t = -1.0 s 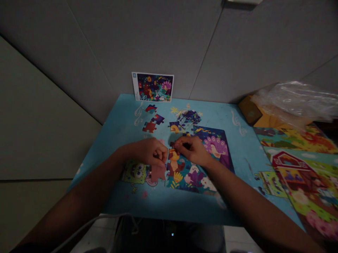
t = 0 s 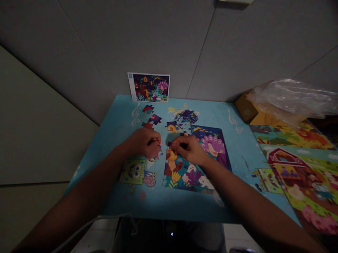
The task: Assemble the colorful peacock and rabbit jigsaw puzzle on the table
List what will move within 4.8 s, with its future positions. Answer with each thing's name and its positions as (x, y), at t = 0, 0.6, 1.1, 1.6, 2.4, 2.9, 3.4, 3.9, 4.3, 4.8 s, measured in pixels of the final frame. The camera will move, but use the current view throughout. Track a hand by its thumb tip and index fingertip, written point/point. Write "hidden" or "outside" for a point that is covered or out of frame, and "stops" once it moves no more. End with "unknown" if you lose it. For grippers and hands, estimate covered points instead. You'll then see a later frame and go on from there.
red-brown jigsaw piece: (153, 150) (153, 151) (154, 147) (160, 137) (160, 131) (161, 130) stops
dark red jigsaw piece: (148, 126) (147, 126) (146, 126) (146, 126) (145, 127) (161, 143) (163, 145) (164, 146) (161, 147) (160, 146)
left hand: (157, 143)/(158, 146) (153, 130)/(146, 123) (152, 128)/(144, 121) (152, 128)/(143, 121) (151, 128)/(143, 123) (166, 136)/(163, 133) (167, 142)/(168, 134) (167, 155)/(166, 137) (164, 156)/(165, 144) (160, 155)/(160, 140)
right hand: (171, 146)/(175, 153) (172, 145)/(175, 151) (160, 184)/(149, 167) (165, 155)/(160, 145) (176, 147)/(166, 133) (171, 142)/(169, 135) (176, 138)/(172, 136) stops

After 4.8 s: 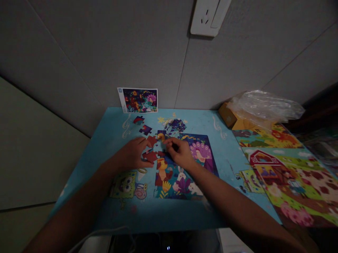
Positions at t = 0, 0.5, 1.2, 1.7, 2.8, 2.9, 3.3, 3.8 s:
left hand: (151, 165)/(151, 150) (149, 162)/(154, 155) (153, 164)/(154, 158) (155, 160)/(155, 154) (151, 149)/(156, 145) (152, 150)/(155, 148) (151, 154)/(148, 155) (155, 161)/(156, 157)

